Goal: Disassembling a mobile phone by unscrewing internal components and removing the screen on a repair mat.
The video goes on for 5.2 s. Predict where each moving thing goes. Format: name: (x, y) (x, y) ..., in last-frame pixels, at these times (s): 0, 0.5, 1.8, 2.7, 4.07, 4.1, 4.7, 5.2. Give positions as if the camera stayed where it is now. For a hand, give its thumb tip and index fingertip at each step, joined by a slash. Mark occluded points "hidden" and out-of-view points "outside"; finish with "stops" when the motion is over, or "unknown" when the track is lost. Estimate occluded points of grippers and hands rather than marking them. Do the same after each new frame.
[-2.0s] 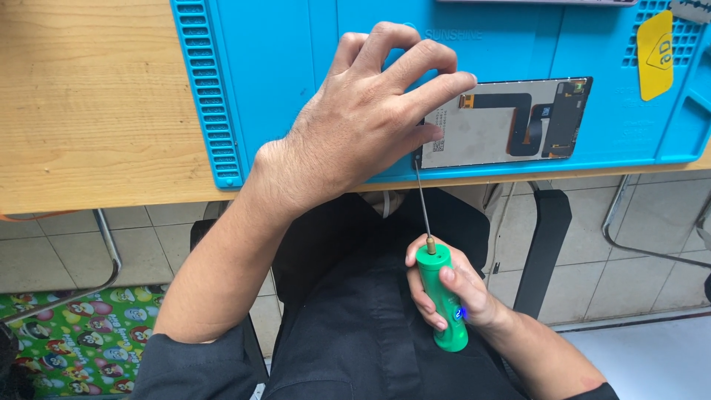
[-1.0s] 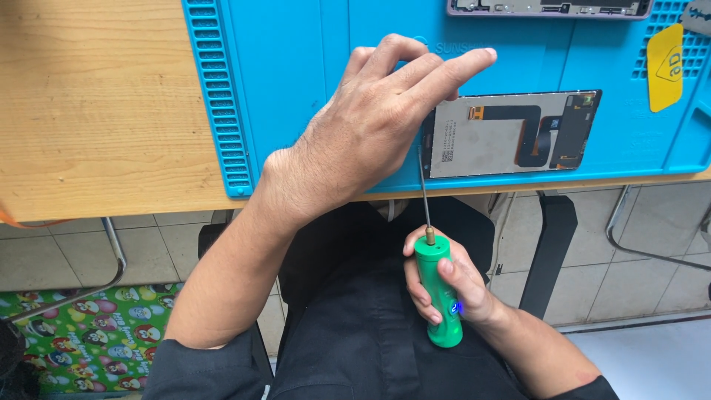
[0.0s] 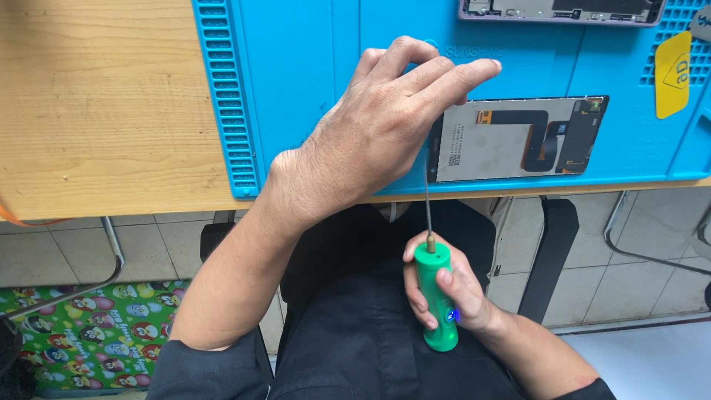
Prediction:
green rotary glue remover tool: (437, 296) (461, 299) (582, 271) (636, 252) outside outside (691, 165) (669, 161)
phone screen panel: (517, 140) (510, 141) (510, 141) (510, 141) (511, 141) (510, 140) (497, 126) (492, 125)
left hand: (429, 96)/(488, 65) (435, 276)/(437, 258) (201, 188)/(207, 199) (440, 218)/(451, 170) (513, 189)/(553, 93) (515, 188)/(549, 92) (498, 173)/(547, 85) (478, 172)/(494, 87)
right hand: (437, 273)/(407, 263) (442, 325)/(436, 282) (569, 311)/(679, 198) (608, 275)/outside (662, 186)/outside (662, 187)/outside (639, 193)/(695, 137) (629, 192)/(679, 140)

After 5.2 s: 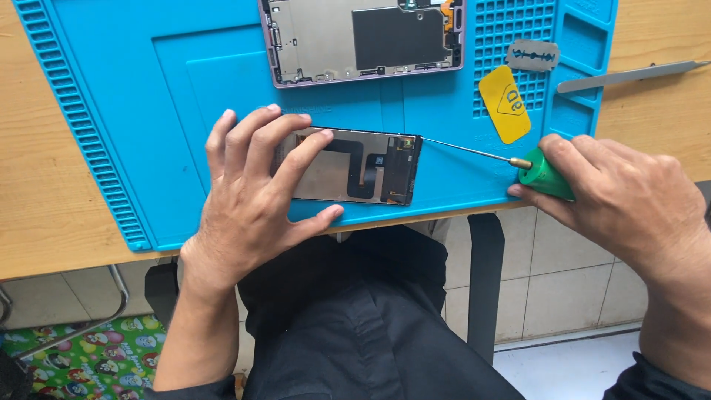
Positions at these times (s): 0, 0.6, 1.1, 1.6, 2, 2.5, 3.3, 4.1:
green rotary glue remover tool: (548, 174) (542, 173) (548, 196) (483, 243) (480, 241) (477, 242) stops
left hand: (344, 206)/(325, 134) (346, 203)/(327, 132) (353, 205)/(339, 142) (451, 217)/(465, 177) (451, 213)/(471, 176) (449, 212)/(471, 176) (451, 219)/(474, 187) (351, 196)/(348, 164)
right hand: (519, 207)/(553, 154) (513, 207)/(544, 148) (513, 228)/(546, 174) (454, 253)/(487, 222) (450, 250)/(485, 226) (447, 251)/(482, 225) (448, 254)/(480, 232) (443, 256)/(479, 232)

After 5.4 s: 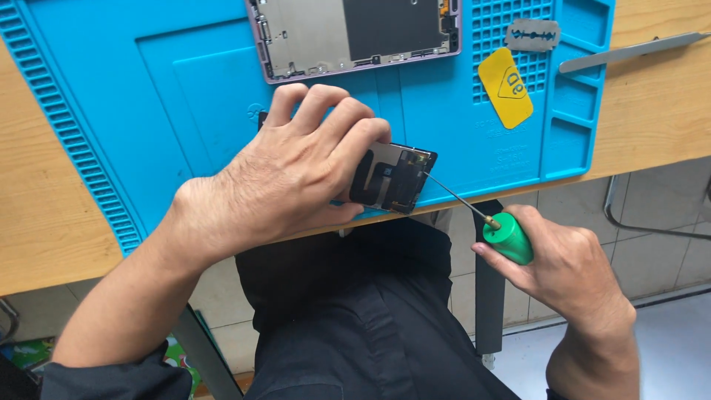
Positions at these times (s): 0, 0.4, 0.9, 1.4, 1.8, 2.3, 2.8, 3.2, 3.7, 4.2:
green rotary glue remover tool: (509, 238) (501, 245) (494, 243) (484, 250) (479, 255) (472, 265) (478, 261) (480, 261) (487, 255) (471, 273)
phone screen panel: (344, 163) (329, 165) stops
left hand: (361, 204)/(376, 133) (350, 221)/(376, 145) (349, 221)/(376, 149) stops
right hand: (478, 257)/(507, 221) (473, 264)/(498, 227) (467, 262)/(492, 226) (459, 268)/(481, 236) (452, 276)/(473, 241) (444, 285)/(465, 250) (452, 282)/(473, 246) (454, 280)/(476, 247) (459, 270)/(484, 241) (445, 294)/(464, 259)

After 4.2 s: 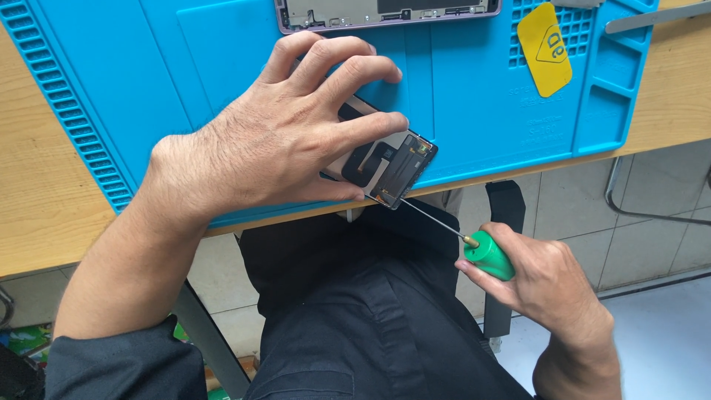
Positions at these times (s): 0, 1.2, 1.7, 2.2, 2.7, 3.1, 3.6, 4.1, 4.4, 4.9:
green rotary glue remover tool: (490, 256) (472, 268) (474, 256) (478, 259) (474, 262) (477, 261) (476, 264) (444, 303) (432, 329) (533, 269)
left hand: (365, 202)/(402, 118) (361, 203)/(404, 114) (359, 205)/(401, 116) (356, 206)/(400, 116) (360, 205)/(401, 117) (358, 207)/(401, 116) (359, 205)/(401, 117) (352, 278)/(357, 265) (329, 330)/(307, 315) (131, 267)/(138, 260)
right hand: (462, 277)/(483, 242) (446, 289)/(465, 249) (448, 275)/(472, 243) (450, 276)/(474, 244) (448, 280)/(471, 248) (450, 278)/(475, 249) (449, 284)/(473, 250) (420, 325)/(434, 286) (413, 357)/(419, 313) (506, 294)/(524, 245)

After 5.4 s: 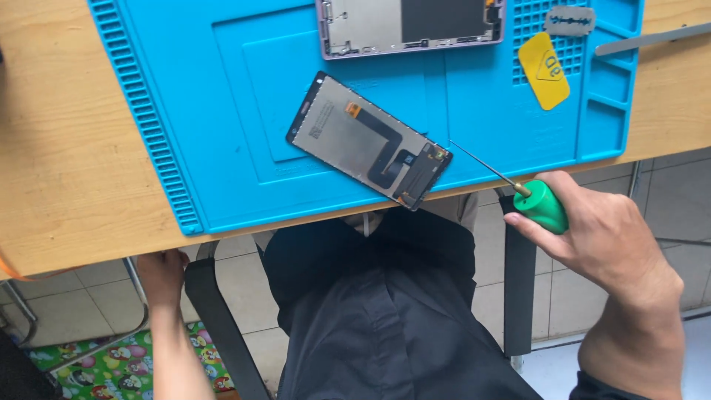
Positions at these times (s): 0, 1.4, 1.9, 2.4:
green rotary glue remover tool: (541, 207) (526, 235) (540, 221) (536, 224)
phone screen panel: (369, 142) (362, 153) (454, 227) (443, 220)
left hand: (178, 251)/(175, 274) (405, 187)/(433, 165) (383, 324)/(379, 317) (392, 299)/(386, 301)
right hand: (513, 228)/(540, 188) (497, 248)/(519, 218) (510, 231)/(529, 206) (507, 233)/(527, 205)

